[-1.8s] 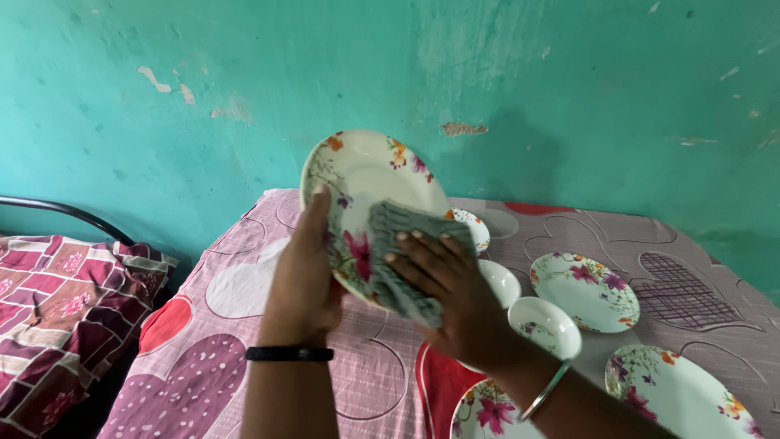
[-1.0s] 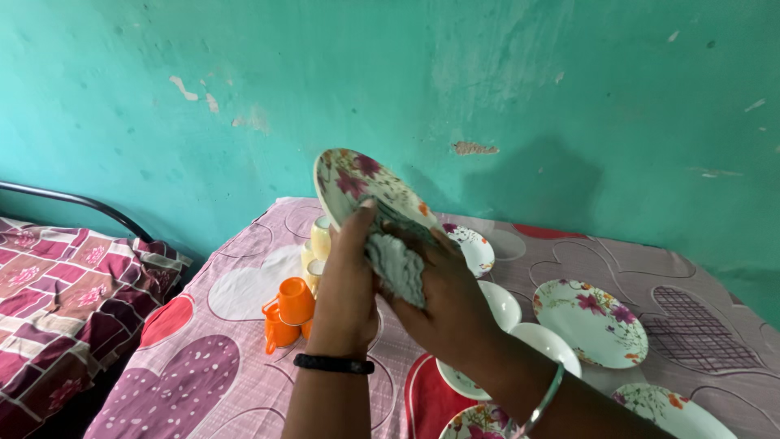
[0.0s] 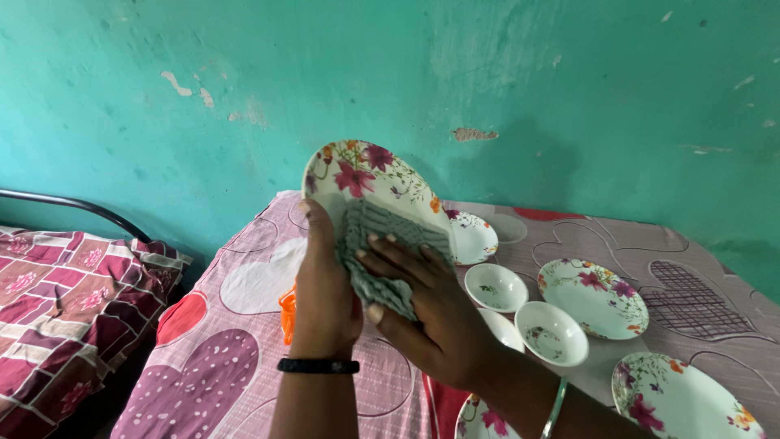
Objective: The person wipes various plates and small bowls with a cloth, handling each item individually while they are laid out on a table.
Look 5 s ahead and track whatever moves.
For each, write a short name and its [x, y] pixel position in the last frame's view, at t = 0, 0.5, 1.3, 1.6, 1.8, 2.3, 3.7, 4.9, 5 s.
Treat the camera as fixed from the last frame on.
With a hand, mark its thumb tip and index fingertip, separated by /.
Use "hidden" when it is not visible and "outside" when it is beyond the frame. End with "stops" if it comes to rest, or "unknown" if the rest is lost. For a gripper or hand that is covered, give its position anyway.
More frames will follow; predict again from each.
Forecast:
white floral plate: [378, 219] [385, 206] [374, 213] [384, 224] [383, 227] [388, 214] [405, 220] [419, 184] [412, 185]
grey-green cloth: [388, 250] [406, 247] [421, 245] [405, 261] [400, 257] [398, 231] [401, 231] [534, 195] [537, 192]
left hand: [306, 204]/[358, 187] [357, 194]/[366, 181] [325, 190]/[368, 184] [311, 200]/[357, 190] [306, 203]/[360, 192] [318, 199]/[362, 179] [329, 184]/[381, 178] [309, 189]/[346, 170] [303, 180]/[350, 160]
right hand: [379, 318]/[368, 264] [395, 298]/[391, 241] [422, 297]/[401, 248] [392, 327]/[377, 269] [387, 322]/[368, 264] [382, 273]/[383, 217] [401, 289]/[377, 229] [532, 167]/[494, 162] [541, 165]/[514, 157]

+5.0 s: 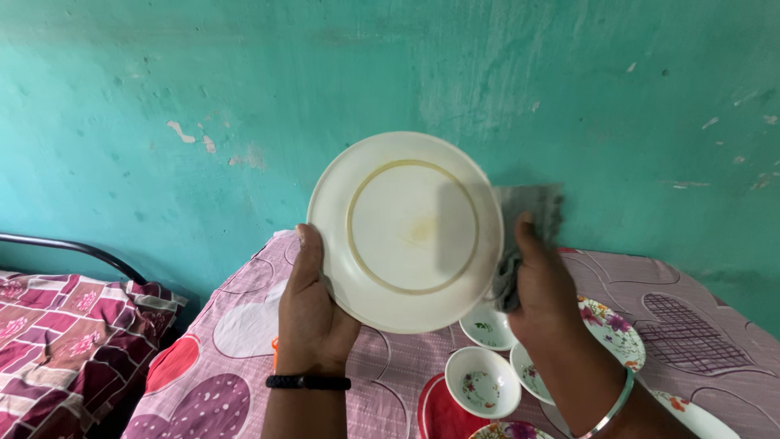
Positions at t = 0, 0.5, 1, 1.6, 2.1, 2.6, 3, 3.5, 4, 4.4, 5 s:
white floral plate: [405, 232] [426, 244] [425, 246] [422, 245] [433, 259] [439, 266] [432, 262] [429, 266] [432, 262] [427, 256] [453, 251]
grey-green cloth: [524, 238] [406, 232] [412, 239] [425, 222] [427, 219] [455, 233] [430, 228] [429, 227] [440, 222] [417, 283] [528, 240]
left hand: [301, 228]/[345, 209] [347, 219]/[388, 207] [352, 219]/[396, 208] [350, 217]/[392, 208] [388, 220]/[425, 219] [423, 251]/[447, 247] [406, 240]/[430, 231] [395, 249]/[427, 234] [386, 247]/[422, 240] [376, 249]/[402, 224] [356, 253]/[382, 245]
right hand: [527, 213]/[502, 205] [389, 293]/[387, 230] [415, 268]/[418, 206] [431, 235]/[450, 177] [433, 204]/[435, 160] [469, 195]/[469, 172] [438, 201]/[439, 183] [434, 192]/[437, 178] [447, 176]/[447, 160] [432, 245]/[438, 201] [554, 204]/[537, 201]

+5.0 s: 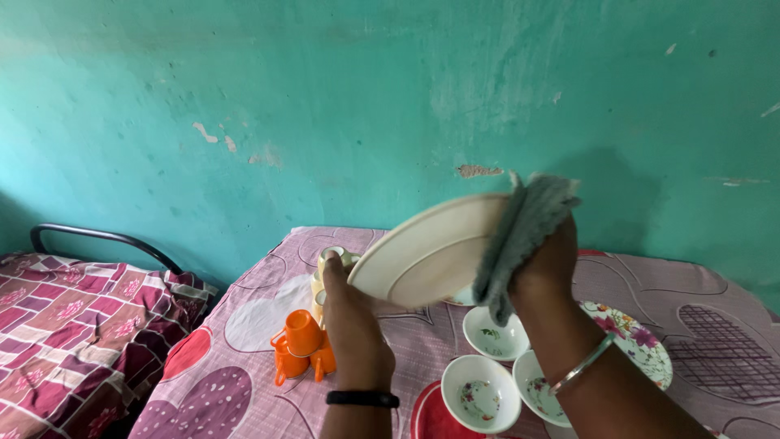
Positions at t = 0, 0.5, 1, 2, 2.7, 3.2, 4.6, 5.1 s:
white floral plate: [433, 250] [440, 274] [472, 266] [426, 245] [348, 240] [293, 248] [325, 281] [338, 289]
grey-green cloth: [522, 239] [553, 214] [438, 225] [452, 275] [365, 266] [298, 275] [329, 307] [348, 311]
left hand: [324, 251]/[359, 243] [385, 270]/[396, 257] [401, 233]/[431, 226] [356, 216]/[398, 212] [306, 216]/[329, 195] [225, 232]/[286, 212] [251, 261]/[302, 237] [283, 273]/[320, 247]
right hand: [551, 200]/[532, 197] [580, 185]/[580, 167] [434, 263]/[435, 204] [461, 336]/[447, 278] [357, 321]/[354, 263] [281, 339]/[283, 277] [331, 374]/[311, 304] [338, 376]/[325, 309]

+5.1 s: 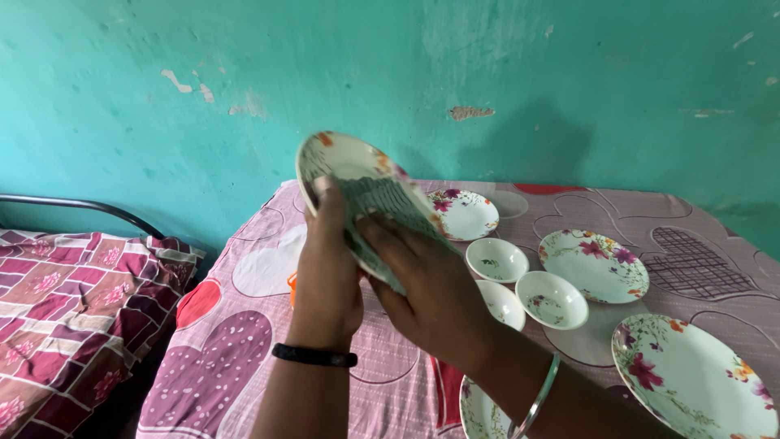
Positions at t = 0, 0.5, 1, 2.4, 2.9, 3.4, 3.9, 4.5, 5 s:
white floral plate: [372, 205] [391, 231] [390, 229] [352, 207] [348, 210] [363, 210] [371, 212] [385, 200] [380, 213]
grey-green cloth: [385, 222] [373, 224] [376, 198] [384, 227] [374, 228] [399, 191] [401, 182] [458, 189] [493, 198]
left hand: [323, 189]/[347, 170] [306, 194]/[368, 198] [318, 194]/[353, 187] [309, 178]/[318, 172] [263, 174]/[328, 171] [292, 189]/[310, 170] [305, 184]/[327, 159] [287, 182]/[305, 183] [282, 191]/[327, 179]
right hand: [379, 282]/[365, 221] [374, 270]/[351, 226] [357, 257]/[358, 181] [392, 280]/[378, 236] [384, 286]/[367, 254] [377, 227]/[383, 167] [382, 219]/[390, 166] [440, 222]/[445, 208] [489, 190]/[488, 171]

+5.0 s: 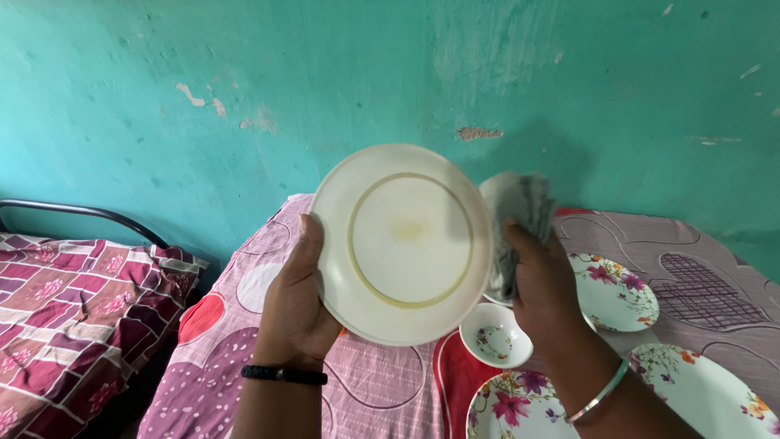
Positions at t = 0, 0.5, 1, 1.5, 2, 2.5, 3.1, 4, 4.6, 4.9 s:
white floral plate: [401, 244] [410, 258] [400, 253] [412, 255] [410, 266] [420, 270] [423, 265] [409, 283] [425, 287] [392, 250]
grey-green cloth: [514, 229] [393, 237] [379, 241] [395, 238] [442, 210] [444, 219] [429, 233] [519, 231] [397, 251] [392, 274]
left hand: [304, 221]/[348, 207] [332, 224]/[374, 217] [326, 220]/[374, 218] [346, 223]/[385, 213] [369, 244]/[398, 238] [385, 239]/[419, 235] [368, 231]/[396, 221] [343, 284]/[357, 258] [358, 243]/[386, 233] [324, 233]/[350, 216]
right hand: [511, 222]/[509, 202] [382, 302]/[379, 230] [375, 273]/[371, 210] [393, 258]/[399, 197] [459, 171]/[452, 170] [464, 188]/[459, 173] [424, 215]/[445, 178] [554, 187]/[535, 186] [387, 281]/[394, 228] [375, 292]/[393, 236]

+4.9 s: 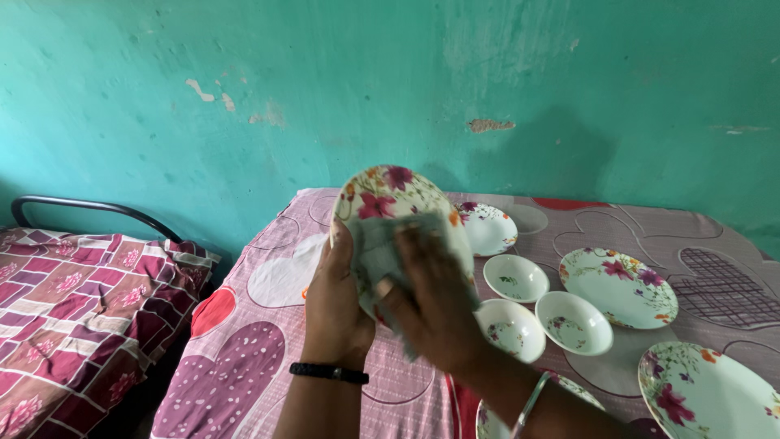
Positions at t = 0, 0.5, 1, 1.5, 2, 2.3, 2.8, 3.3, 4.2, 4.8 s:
white floral plate: [402, 244] [378, 238] [371, 245] [387, 240] [399, 237] [408, 247] [400, 250] [431, 269] [402, 233] [397, 234]
grey-green cloth: [402, 268] [396, 260] [404, 274] [418, 269] [425, 268] [421, 276] [403, 274] [438, 213] [412, 273] [409, 274]
left hand: [333, 227]/[360, 209] [347, 219]/[358, 214] [335, 224]/[361, 227] [351, 221]/[380, 225] [351, 220]/[378, 219] [340, 222]/[381, 226] [326, 224]/[375, 220] [369, 232]/[400, 219] [348, 210]/[377, 199] [334, 212]/[359, 213]
right hand: [385, 287]/[403, 230] [396, 306]/[387, 252] [413, 317]/[407, 267] [422, 313]/[419, 267] [431, 314]/[424, 267] [426, 329]/[412, 279] [418, 338]/[403, 286] [426, 255]/[436, 203] [409, 327]/[401, 270] [414, 325]/[405, 273]

